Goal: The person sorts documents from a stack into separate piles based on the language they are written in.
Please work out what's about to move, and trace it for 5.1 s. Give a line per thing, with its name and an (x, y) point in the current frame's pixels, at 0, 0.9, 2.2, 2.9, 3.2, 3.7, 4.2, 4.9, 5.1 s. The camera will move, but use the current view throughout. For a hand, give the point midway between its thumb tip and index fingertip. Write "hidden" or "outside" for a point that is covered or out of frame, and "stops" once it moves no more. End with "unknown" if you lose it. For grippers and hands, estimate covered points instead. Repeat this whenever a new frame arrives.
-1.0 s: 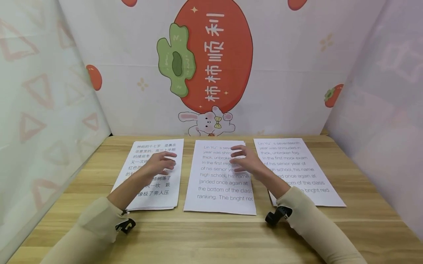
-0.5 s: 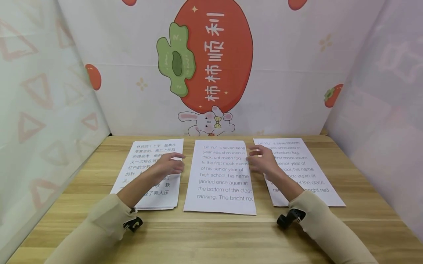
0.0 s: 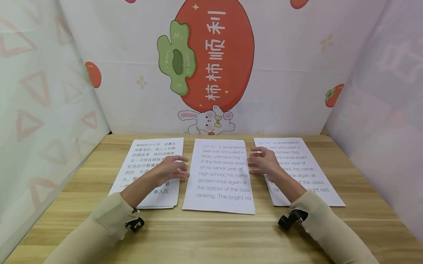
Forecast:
white sheet with English text: (219, 174) (220, 173) (218, 165) (222, 171) (225, 173) (229, 175) (236, 173) (249, 169) (254, 168)
left hand: (186, 166) (186, 165) (188, 161) (192, 164) (194, 165) (198, 165) (205, 161) (218, 157) (222, 156)
right hand: (251, 154) (251, 154) (246, 156) (248, 160) (250, 162) (254, 161) (262, 158) (275, 155) (279, 155)

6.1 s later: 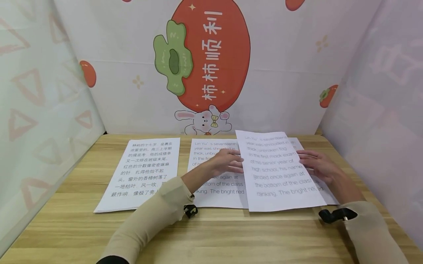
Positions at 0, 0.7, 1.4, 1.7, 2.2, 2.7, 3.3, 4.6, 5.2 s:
white sheet with English text: (275, 169) (286, 172) (292, 172) stops
left hand: (243, 158) (256, 160) (264, 161) (265, 161) (259, 163) (242, 161) (228, 160) (195, 158) (190, 158)
right hand: (300, 157) (312, 158) (316, 154) unknown

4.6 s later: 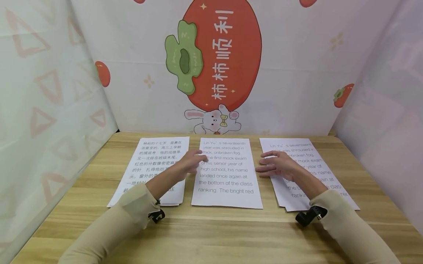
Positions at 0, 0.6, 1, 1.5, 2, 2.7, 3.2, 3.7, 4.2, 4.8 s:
left hand: (204, 157) (199, 157) (197, 156) (194, 154) (199, 154) (194, 153) (194, 152) (199, 154) (203, 158) (205, 158)

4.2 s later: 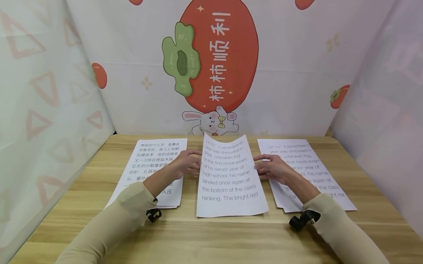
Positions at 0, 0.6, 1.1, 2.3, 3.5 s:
white sheet with English text: (229, 176) (230, 175) (246, 170) (284, 171) (302, 172)
left hand: (201, 159) (202, 159) (217, 154) (256, 159) (277, 169)
right hand: (255, 164) (256, 162) (269, 155) (307, 154) (323, 156)

